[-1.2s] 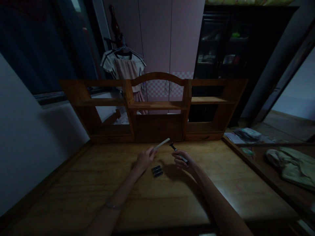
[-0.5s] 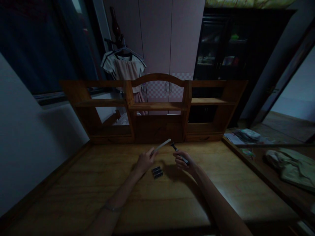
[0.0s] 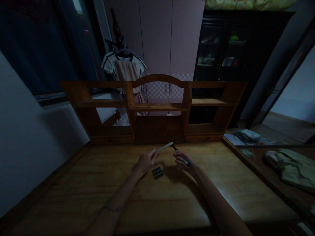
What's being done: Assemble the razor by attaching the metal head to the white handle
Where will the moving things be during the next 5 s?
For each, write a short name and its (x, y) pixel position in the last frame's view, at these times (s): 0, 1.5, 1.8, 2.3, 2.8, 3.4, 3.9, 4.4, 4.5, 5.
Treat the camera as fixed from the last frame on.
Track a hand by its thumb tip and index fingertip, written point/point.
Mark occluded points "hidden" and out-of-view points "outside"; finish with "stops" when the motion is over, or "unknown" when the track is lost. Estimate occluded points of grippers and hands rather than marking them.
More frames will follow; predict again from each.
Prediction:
pale toothbrush: (162, 149) (161, 151) (160, 150) (160, 151) (160, 148) (165, 155) (163, 151) (160, 149) (163, 151) (162, 151)
left hand: (158, 154)/(157, 156) (158, 155)/(157, 157) (159, 155)/(157, 159) (160, 156)/(158, 160) (159, 154)/(158, 157) (161, 157)/(159, 163) (160, 154)/(158, 162) (158, 154)/(156, 160) (159, 154)/(157, 160) (158, 154)/(158, 158)
right hand: (177, 154)/(183, 160) (175, 156)/(182, 161) (175, 157)/(181, 161) (176, 157)/(183, 162) (177, 153)/(184, 159) (179, 151)/(177, 150) (176, 151)/(174, 149) (175, 150)/(173, 149) (175, 151)/(173, 149) (174, 151)/(171, 152)

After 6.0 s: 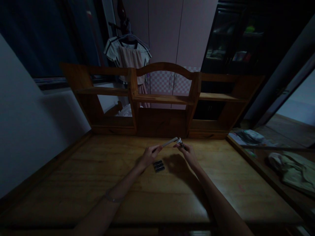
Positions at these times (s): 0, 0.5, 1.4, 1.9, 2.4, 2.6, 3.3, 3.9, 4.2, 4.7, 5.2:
right hand: (178, 145)/(175, 147) (179, 146)/(175, 148) (177, 150)/(181, 154) (177, 150)/(181, 153) (178, 149)/(181, 153) (177, 149)/(180, 154) (180, 145)/(180, 147) stops

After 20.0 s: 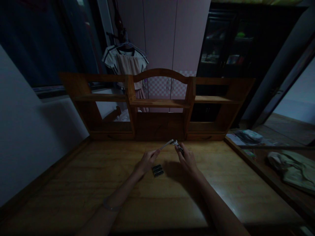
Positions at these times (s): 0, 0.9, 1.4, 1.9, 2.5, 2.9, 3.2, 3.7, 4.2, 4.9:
left hand: (159, 151)/(157, 159) (159, 151)/(157, 159) (159, 151)/(156, 159) (159, 151)/(157, 158) (160, 152)/(157, 159) (159, 151)/(157, 158) (159, 151)/(156, 159) (159, 152)/(158, 157) (158, 150)/(158, 153) (158, 150)/(159, 153)
right hand: (177, 149)/(176, 149) (177, 149)/(176, 151) (177, 150)/(176, 151) (177, 151)/(176, 152) (177, 150)/(176, 152) (177, 151)/(176, 153) (177, 150)/(176, 152) (176, 151)/(180, 156) (176, 153)/(179, 159) (177, 151)/(179, 161)

